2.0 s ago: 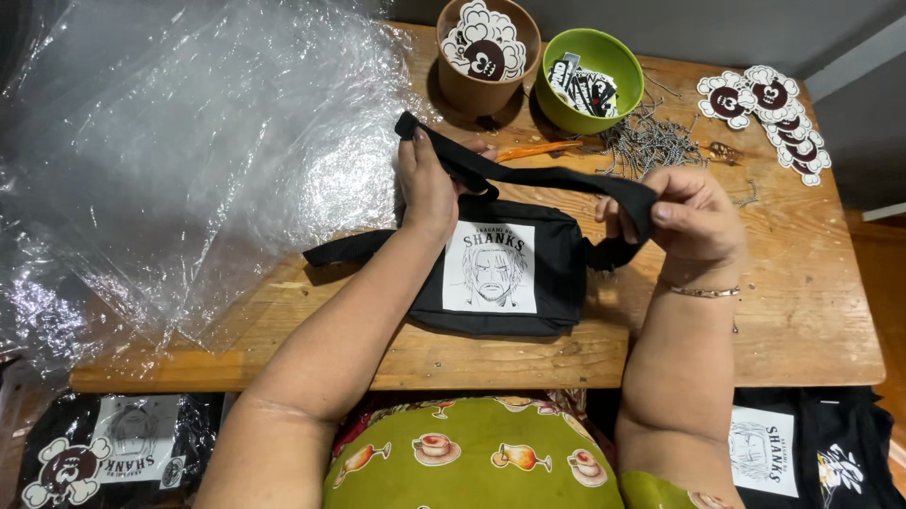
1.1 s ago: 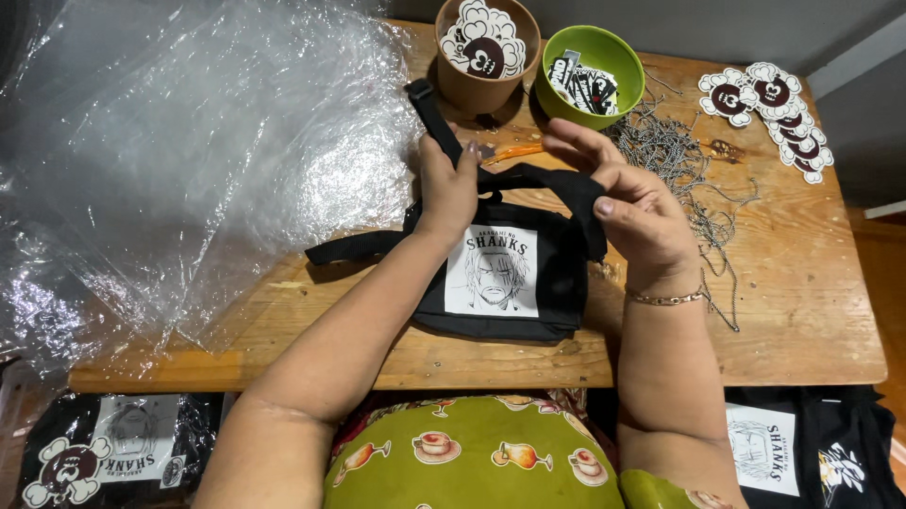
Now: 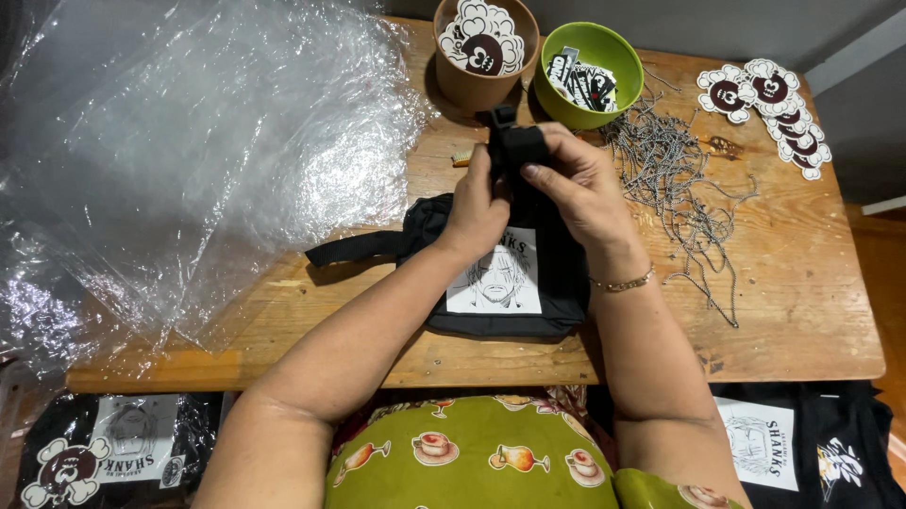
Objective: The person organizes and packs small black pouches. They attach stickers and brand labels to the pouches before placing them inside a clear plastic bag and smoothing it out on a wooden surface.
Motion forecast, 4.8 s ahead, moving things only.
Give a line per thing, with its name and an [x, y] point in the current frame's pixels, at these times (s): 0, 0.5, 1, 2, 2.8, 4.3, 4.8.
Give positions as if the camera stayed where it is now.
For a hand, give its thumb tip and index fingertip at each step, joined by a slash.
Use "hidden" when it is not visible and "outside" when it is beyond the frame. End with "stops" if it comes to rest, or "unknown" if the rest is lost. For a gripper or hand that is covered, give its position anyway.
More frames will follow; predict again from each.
black pouch with white Shanks patch and straps: [494, 269] [495, 266] [485, 252] [489, 266] [497, 266] [517, 290] [516, 300]
left hand: [499, 181]/[500, 161] [533, 213]/[541, 170] [471, 142]/[475, 166] [502, 154]/[511, 158] [538, 202]/[523, 186] [555, 220]/[538, 225] [565, 239]/[530, 230]
right hand: [518, 167]/[514, 151] [517, 148]/[526, 135] [548, 221]/[552, 165] [543, 219]/[557, 215] [546, 155]/[544, 151] [528, 198]/[526, 201] [529, 225]/[529, 232]

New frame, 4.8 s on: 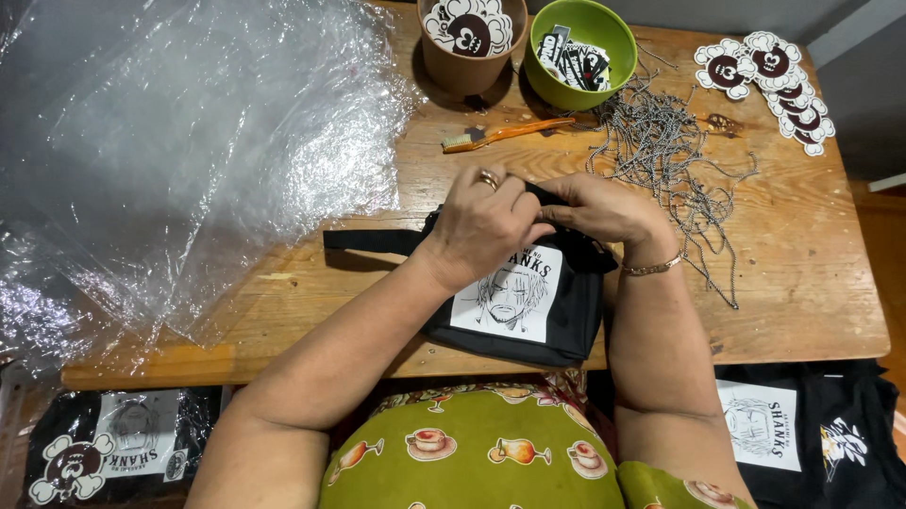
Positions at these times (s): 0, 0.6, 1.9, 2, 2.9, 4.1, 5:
black pouch with white Shanks patch and straps: [510, 287] [512, 294] [512, 280] [512, 279] [511, 280] [504, 277] [508, 257]
left hand: [557, 223]/[521, 215] [543, 229]/[504, 210] [521, 215]/[489, 199] [501, 216]/[481, 198] [485, 203]/[479, 206] [490, 199]/[486, 194] [506, 179]/[493, 172]
right hand: [522, 210]/[522, 218] [535, 211]/[535, 222] [519, 226]/[530, 213] [519, 223]/[527, 211] [505, 213]/[518, 220] [498, 215]/[501, 183] [505, 191]/[505, 169]

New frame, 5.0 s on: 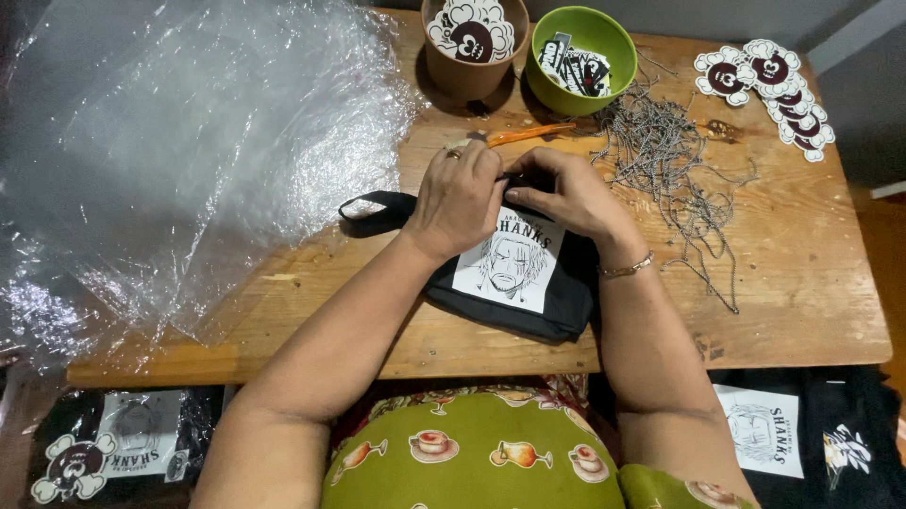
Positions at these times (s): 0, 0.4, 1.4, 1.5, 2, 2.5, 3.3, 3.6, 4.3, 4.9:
black pouch with white Shanks patch and straps: [508, 260] [509, 262] [512, 273] [513, 273] [514, 281] [511, 273] [502, 265] [502, 269] [497, 256] [503, 259]
left hand: [507, 183]/[494, 176] [512, 185]/[494, 183] [519, 203]/[497, 199] [521, 204]/[501, 201] [524, 203]/[504, 200] [508, 190]/[491, 188] [528, 214]/[500, 193] [529, 219]/[506, 200] [515, 200]/[493, 192] [543, 244]/[529, 189]
right hand: [506, 194]/[506, 173] [508, 194]/[508, 165] [518, 203]/[520, 211] [514, 204]/[518, 209] [517, 217]/[512, 226] [520, 187]/[523, 216] [552, 215]/[552, 207] [548, 239]/[552, 224] [529, 213]/[541, 206] [551, 206]/[551, 198]

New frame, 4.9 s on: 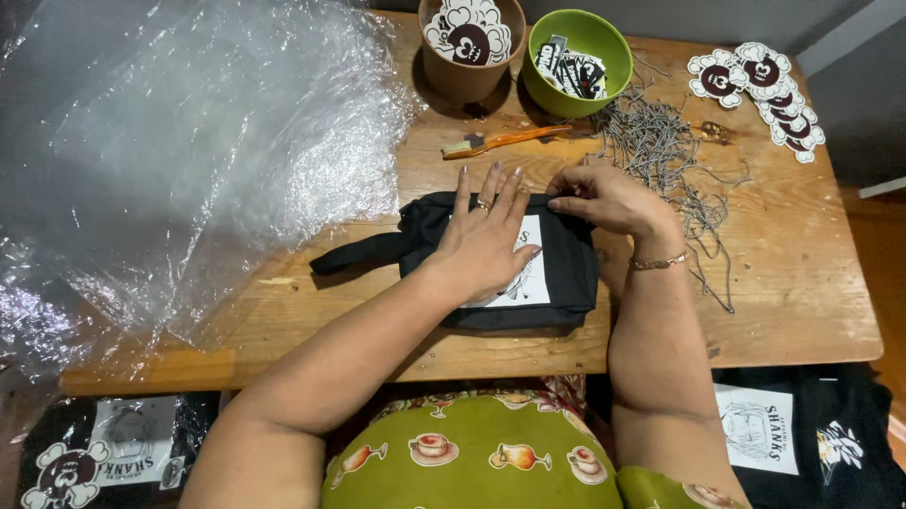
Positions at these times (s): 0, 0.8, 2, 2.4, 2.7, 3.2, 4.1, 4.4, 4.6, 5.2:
black pouch with white Shanks patch and straps: [500, 260] [500, 258] [503, 237] [507, 241] [508, 243] [511, 229] [500, 219] stops
left hand: [540, 245]/[525, 190] [542, 251]/[519, 193] [500, 178]/[481, 170] [512, 182]/[490, 172] [511, 183]/[491, 174] [506, 187]/[500, 160] [520, 213]/[512, 161] [514, 219]/[511, 163] [511, 218]/[502, 156] [522, 221]/[503, 157]
right hand: [547, 207]/[547, 199] [533, 197]/[539, 203] [539, 201]/[546, 182] [533, 187]/[539, 184] [536, 192]/[544, 187] [538, 177]/[551, 168] [521, 160]/[539, 136] [480, 206]/[515, 164] [491, 215]/[531, 165] [488, 247]/[518, 183]

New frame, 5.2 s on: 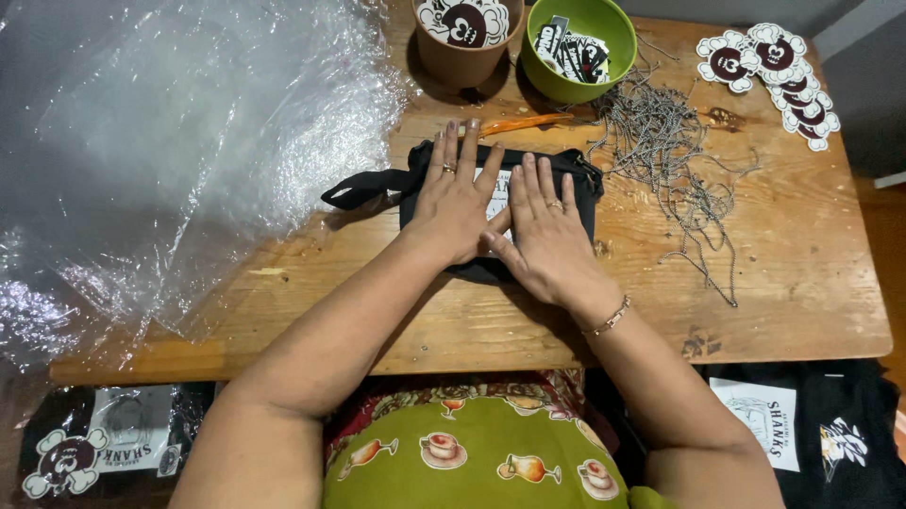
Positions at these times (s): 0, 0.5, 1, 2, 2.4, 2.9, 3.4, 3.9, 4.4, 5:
black pouch with white Shanks patch and straps: [497, 211] [497, 212] [497, 213] [497, 215] [494, 214] [493, 214] [498, 216] [507, 218] [505, 219] [519, 226]
left hand: [518, 213]/[500, 146] [512, 210]/[496, 148] [511, 179]/[491, 143] [505, 206]/[491, 151] [502, 209]/[490, 153] [498, 205]/[487, 149] [498, 212]/[472, 153] [477, 180]/[459, 139] [457, 164]/[436, 145] [488, 166]/[464, 121]
right hand: [482, 239]/[513, 173] [480, 241]/[513, 181] [497, 219]/[531, 158] [501, 210]/[541, 154] [470, 227]/[500, 167] [492, 182]/[491, 152] [498, 193]/[503, 147] [509, 195]/[522, 152] [505, 198]/[517, 154] [495, 166]/[485, 158]

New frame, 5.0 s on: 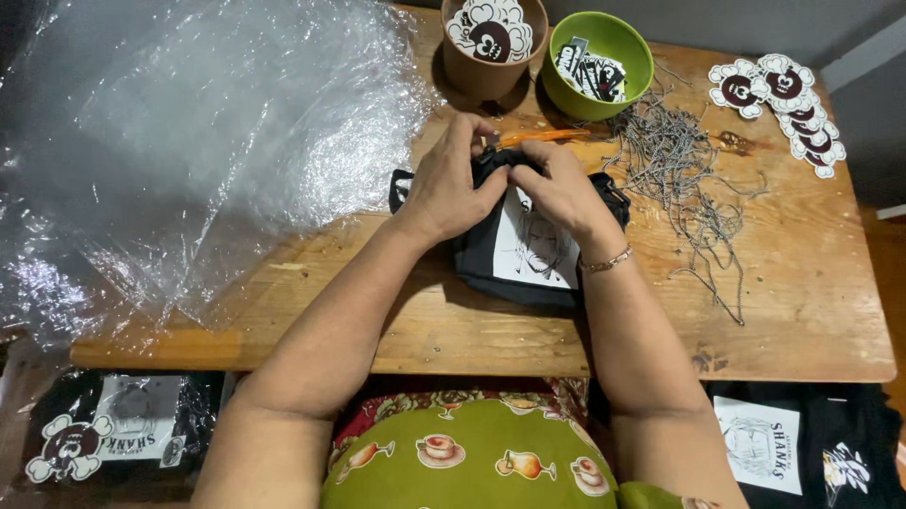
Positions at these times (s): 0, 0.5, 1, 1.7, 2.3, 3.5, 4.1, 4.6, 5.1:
black pouch with white Shanks patch and straps: [535, 233] [553, 229] [560, 229] [555, 236] [542, 242] [548, 240] [529, 242] [515, 241] [512, 240]
left hand: [509, 173]/[488, 129] [502, 181]/[489, 176] [500, 170]/[507, 171] [508, 186]/[511, 162] [524, 198]/[504, 181] [511, 194]/[502, 175] [506, 184]/[474, 149] [488, 174]/[470, 147] [534, 211]/[532, 181]
right hand: [514, 174]/[504, 166] [542, 162]/[533, 160] [550, 166]/[540, 160] [529, 189]/[534, 158] [515, 193]/[520, 174] [524, 219]/[523, 194] [502, 217]/[505, 193] [515, 225]/[512, 196] [505, 210]/[498, 184]

